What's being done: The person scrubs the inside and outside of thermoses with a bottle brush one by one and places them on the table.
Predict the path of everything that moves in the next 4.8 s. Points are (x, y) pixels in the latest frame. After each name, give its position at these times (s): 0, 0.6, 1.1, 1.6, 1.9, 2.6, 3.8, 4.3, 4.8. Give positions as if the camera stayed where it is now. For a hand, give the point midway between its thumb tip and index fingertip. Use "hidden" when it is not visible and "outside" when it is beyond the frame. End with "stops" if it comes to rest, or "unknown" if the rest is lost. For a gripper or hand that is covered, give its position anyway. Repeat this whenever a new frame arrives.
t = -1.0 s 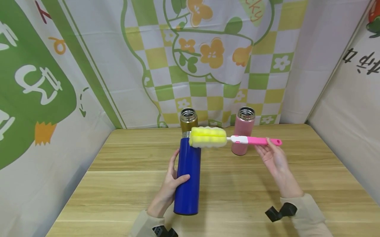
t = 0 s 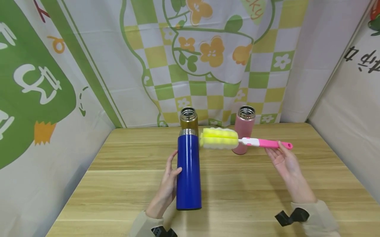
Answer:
yellow sponge bottle brush with pink handle: (246, 142) (243, 140) (235, 138) (233, 145) (232, 152) (233, 175) (231, 150) (237, 140) (244, 146)
right hand: (270, 142) (267, 140) (259, 137) (258, 141) (257, 147) (255, 156) (256, 143) (261, 140) (269, 142)

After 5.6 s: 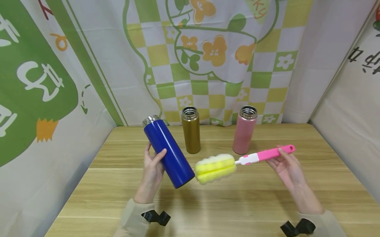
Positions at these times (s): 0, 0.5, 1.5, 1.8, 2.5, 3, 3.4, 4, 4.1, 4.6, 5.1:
blue thermos: (169, 151) (165, 148) (166, 149) (164, 150) (164, 149) (166, 147) (168, 146) (170, 150) (169, 151) (166, 152) (161, 151)
yellow sponge bottle brush with pink handle: (245, 160) (238, 167) (238, 162) (241, 162) (238, 162) (233, 165) (230, 168) (234, 169) (234, 169) (234, 167) (240, 161)
right hand: (271, 149) (262, 150) (262, 148) (264, 148) (262, 148) (255, 148) (252, 148) (256, 150) (257, 150) (256, 149) (263, 148)

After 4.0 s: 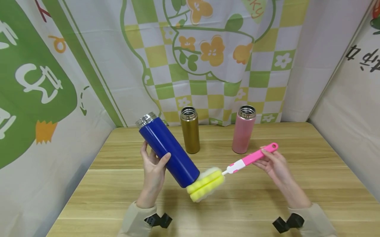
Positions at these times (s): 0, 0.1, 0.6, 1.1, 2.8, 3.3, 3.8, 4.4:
blue thermos: (169, 151) (168, 151) (165, 152) (160, 151) (128, 147) (126, 147) (127, 145) (127, 144)
yellow sponge bottle brush with pink handle: (233, 169) (233, 168) (233, 166) (239, 161) hidden (264, 159) stops
left hand: (154, 146) (154, 146) (151, 146) (147, 146) (120, 143) stops

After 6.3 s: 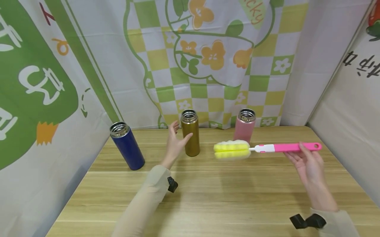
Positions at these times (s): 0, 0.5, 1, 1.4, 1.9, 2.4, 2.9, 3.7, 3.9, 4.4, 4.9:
gold thermos: (191, 133) (191, 133) (191, 134) (195, 140) (204, 154) (212, 169) stops
yellow sponge bottle brush with pink handle: (267, 149) (269, 144) (269, 139) (271, 131) (276, 118) (277, 110) (266, 98) (238, 93) (233, 92) (224, 99) (222, 107)
left hand: (180, 127) (183, 124) (186, 125) (190, 132) (199, 146) (207, 160) stops
right hand: (292, 144) (294, 141) (295, 135) (298, 127) (306, 110) (307, 94) (289, 69) (246, 57) (236, 59) (221, 68) (219, 77)

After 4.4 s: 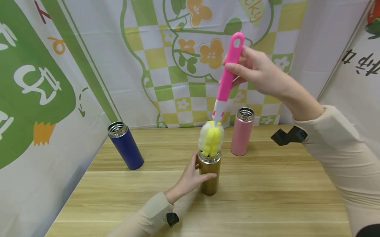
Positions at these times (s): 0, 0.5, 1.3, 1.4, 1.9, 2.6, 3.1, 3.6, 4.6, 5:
yellow sponge bottle brush with pink handle: (222, 99) (221, 106) (216, 112) (215, 117) (214, 121) (211, 129) (211, 132) (210, 142) (214, 145) (218, 143)
right hand: (219, 68) (217, 76) (210, 86) (208, 89) (206, 96) (200, 102) (200, 106) (200, 117) (207, 122) (218, 119)

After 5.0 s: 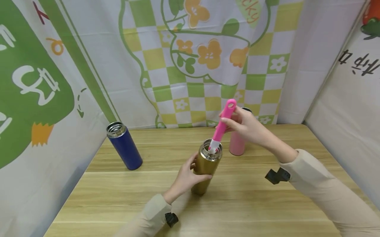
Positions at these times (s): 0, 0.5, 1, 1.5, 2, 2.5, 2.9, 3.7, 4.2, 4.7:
gold thermos: (205, 168) (200, 164) (198, 167) (194, 171) (196, 175) (194, 177) (192, 177) (190, 177) (189, 176) (195, 175)
yellow sponge bottle brush with pink handle: (216, 143) (223, 144) (227, 151) (234, 156) (241, 158) (247, 158) (250, 157) (246, 156) (237, 157) (222, 162)
left hand: (202, 161) (199, 162) (196, 167) (195, 170) (195, 173) (194, 175) (192, 176) (190, 175) (190, 175) (195, 174)
right hand: (216, 118) (236, 122) (247, 132) (258, 140) (265, 141) (270, 141) (273, 141) (268, 139) (258, 141) (240, 148)

